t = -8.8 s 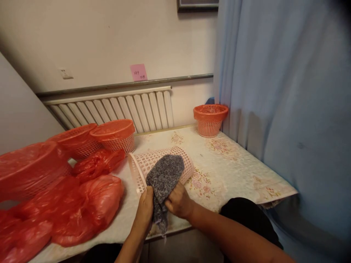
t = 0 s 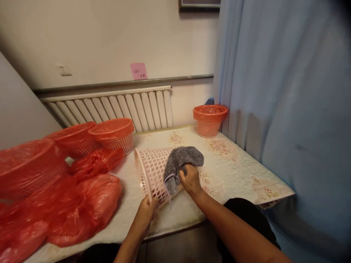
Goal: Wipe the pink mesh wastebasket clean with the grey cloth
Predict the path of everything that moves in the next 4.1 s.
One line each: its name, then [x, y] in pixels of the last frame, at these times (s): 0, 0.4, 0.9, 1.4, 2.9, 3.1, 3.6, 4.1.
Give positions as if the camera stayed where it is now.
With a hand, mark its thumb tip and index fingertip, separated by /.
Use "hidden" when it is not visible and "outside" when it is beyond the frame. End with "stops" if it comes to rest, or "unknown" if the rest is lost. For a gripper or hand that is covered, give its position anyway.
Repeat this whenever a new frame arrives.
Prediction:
grey cloth: [179, 164] [184, 162] [174, 169] [189, 160] [187, 162] [175, 172] [179, 167] [186, 162]
left hand: [160, 196]/[162, 196] [163, 200]/[166, 198] [156, 195]/[164, 195] [156, 195]/[166, 192] [157, 196]/[162, 197] [158, 195]/[165, 196] [156, 196]/[164, 199] [155, 194]/[167, 190]
right hand: [183, 170]/[182, 171] [186, 168]/[184, 170] [180, 174]/[178, 177] [193, 162]/[191, 164] [190, 167]/[189, 169] [177, 186]/[176, 189] [184, 174]/[182, 176] [187, 169]/[186, 171]

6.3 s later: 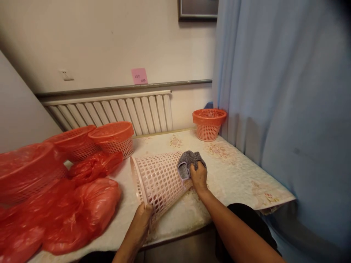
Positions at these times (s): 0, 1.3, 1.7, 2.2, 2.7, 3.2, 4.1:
grey cloth: [189, 162] [165, 186] [181, 167] [165, 185] [185, 164] [165, 190] [169, 186]
left hand: [152, 200]/[165, 195] [153, 197]/[162, 197] [147, 196]/[160, 193] [146, 186]/[156, 184] [147, 186]/[159, 183] [148, 184]/[160, 182] [160, 212]/[162, 215]
right hand: [192, 164]/[191, 166] [165, 202]/[166, 203] [185, 172]/[183, 175] [165, 202]/[166, 203] [186, 171]/[185, 173] [163, 210]/[161, 208] [170, 203]/[166, 202]

